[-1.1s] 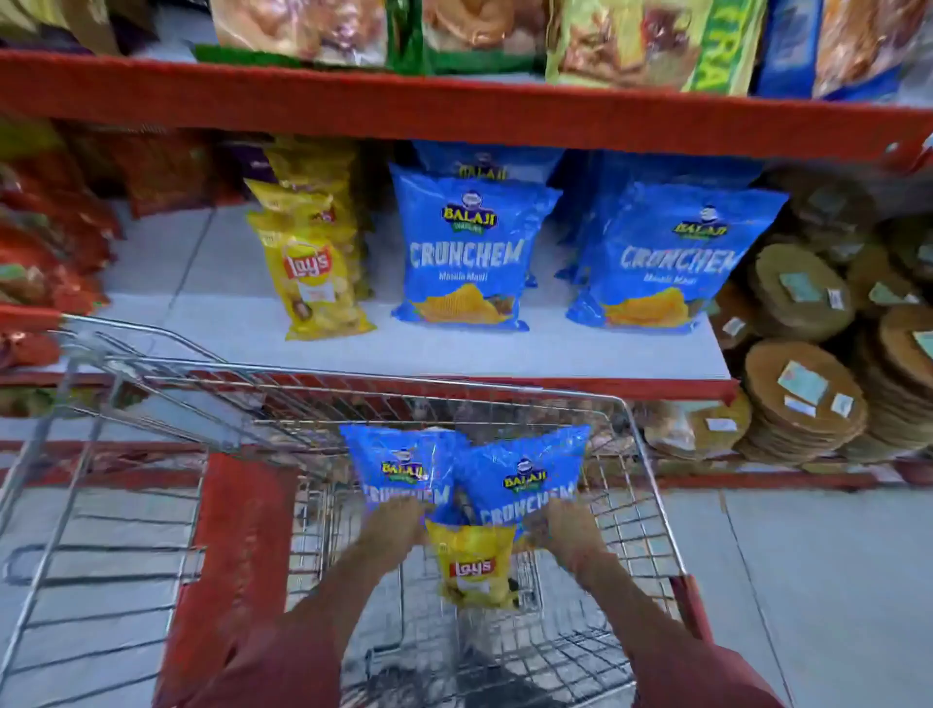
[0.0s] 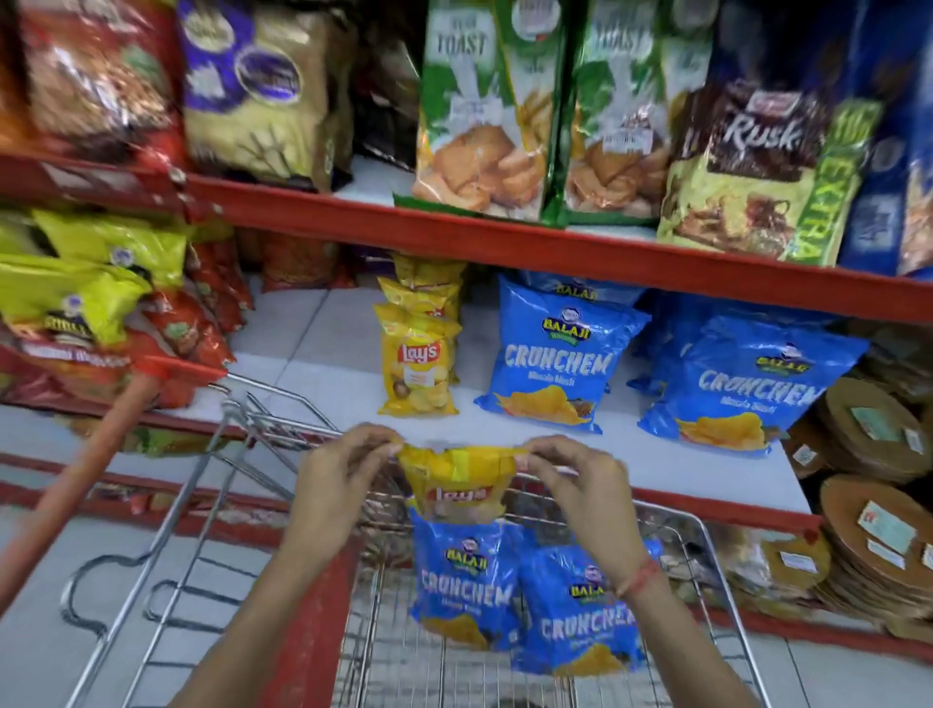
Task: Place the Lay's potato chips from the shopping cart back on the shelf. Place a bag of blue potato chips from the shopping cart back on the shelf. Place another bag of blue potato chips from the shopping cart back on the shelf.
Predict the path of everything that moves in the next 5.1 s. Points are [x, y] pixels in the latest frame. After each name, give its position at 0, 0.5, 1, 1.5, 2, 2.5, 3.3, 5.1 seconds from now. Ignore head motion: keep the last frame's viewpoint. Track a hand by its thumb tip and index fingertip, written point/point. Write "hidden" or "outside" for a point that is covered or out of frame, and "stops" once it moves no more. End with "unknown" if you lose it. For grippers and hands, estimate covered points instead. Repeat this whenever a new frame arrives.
yellow Lay's chips bag: [459, 486] [442, 387] [449, 396] stops
blue Balaji Crunchem chips bag: [586, 610] [586, 610] [586, 610] [586, 610] [591, 613] [601, 639] [631, 392] [601, 417]
left hand: [396, 450]/[403, 446] [389, 343]/[388, 342] [398, 370]/[390, 361] [508, 541]/[507, 517] [523, 577]/[524, 579] [514, 598]/[512, 597] [526, 322]/[528, 322] [430, 533]/[429, 537]
right hand: [520, 460]/[518, 461] [493, 347]/[490, 346] [503, 375]/[509, 366] [609, 545]/[606, 529] [668, 570]/[647, 544] [680, 602]/[678, 593] [751, 330]/[748, 325] [548, 567]/[548, 561]

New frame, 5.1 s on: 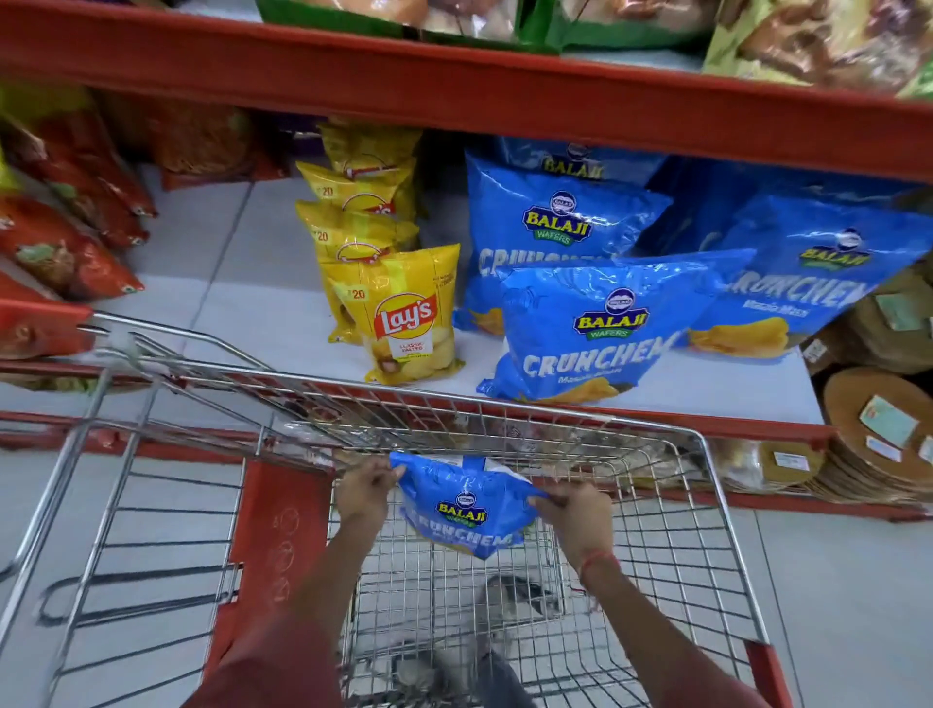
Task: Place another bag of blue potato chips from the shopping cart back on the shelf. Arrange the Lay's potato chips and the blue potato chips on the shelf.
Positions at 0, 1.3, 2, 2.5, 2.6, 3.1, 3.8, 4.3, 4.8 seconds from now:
yellow Lay's chips bag: [404, 317] [404, 317] [404, 317] [404, 317] [404, 317] [365, 330] [361, 323] stops
blue Balaji Crunchem chips bag: [601, 333] [601, 333] [601, 333] [601, 333] [601, 333] [601, 333] [601, 333] [574, 349] [579, 344]
blue Balaji Crunchem chips bag: [462, 508] [888, 366] [855, 357] stops
left hand: [402, 471]/[402, 474] [809, 312]/[803, 329] [779, 337]/[766, 329] [341, 278]/[346, 269] [313, 280]/[321, 263] [284, 258]/[294, 266] [491, 265]/[481, 240] [493, 248]/[493, 246] [597, 244]/[577, 227]
right hand: [533, 499]/[534, 491] outside outside [531, 228]/[521, 217] [485, 232]/[483, 230] [432, 256]/[430, 249] [554, 282]/[570, 226] [682, 280]/[662, 249] [771, 277]/[761, 250]

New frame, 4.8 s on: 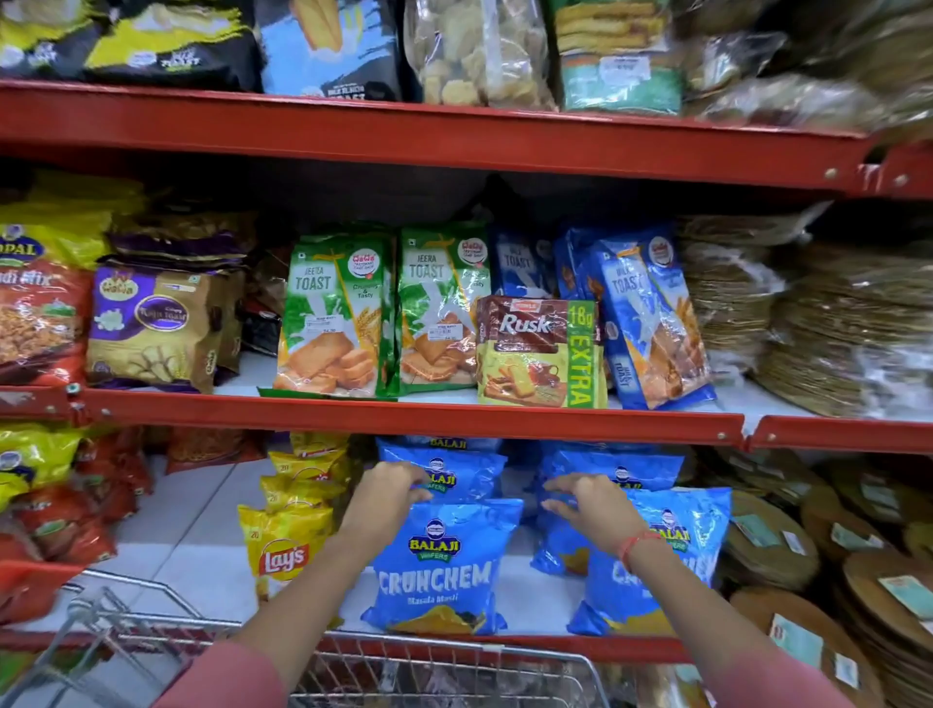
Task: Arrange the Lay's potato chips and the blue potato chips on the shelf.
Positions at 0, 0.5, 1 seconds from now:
blue Balaji Crunchem chips bag: [659, 562] [657, 562] [629, 565]
left hand: [432, 489]/[425, 479] [594, 499]/[589, 480] [553, 501]/[556, 491]
right hand: [547, 501]/[545, 485] [732, 499]/[710, 470] [710, 502]/[692, 496]

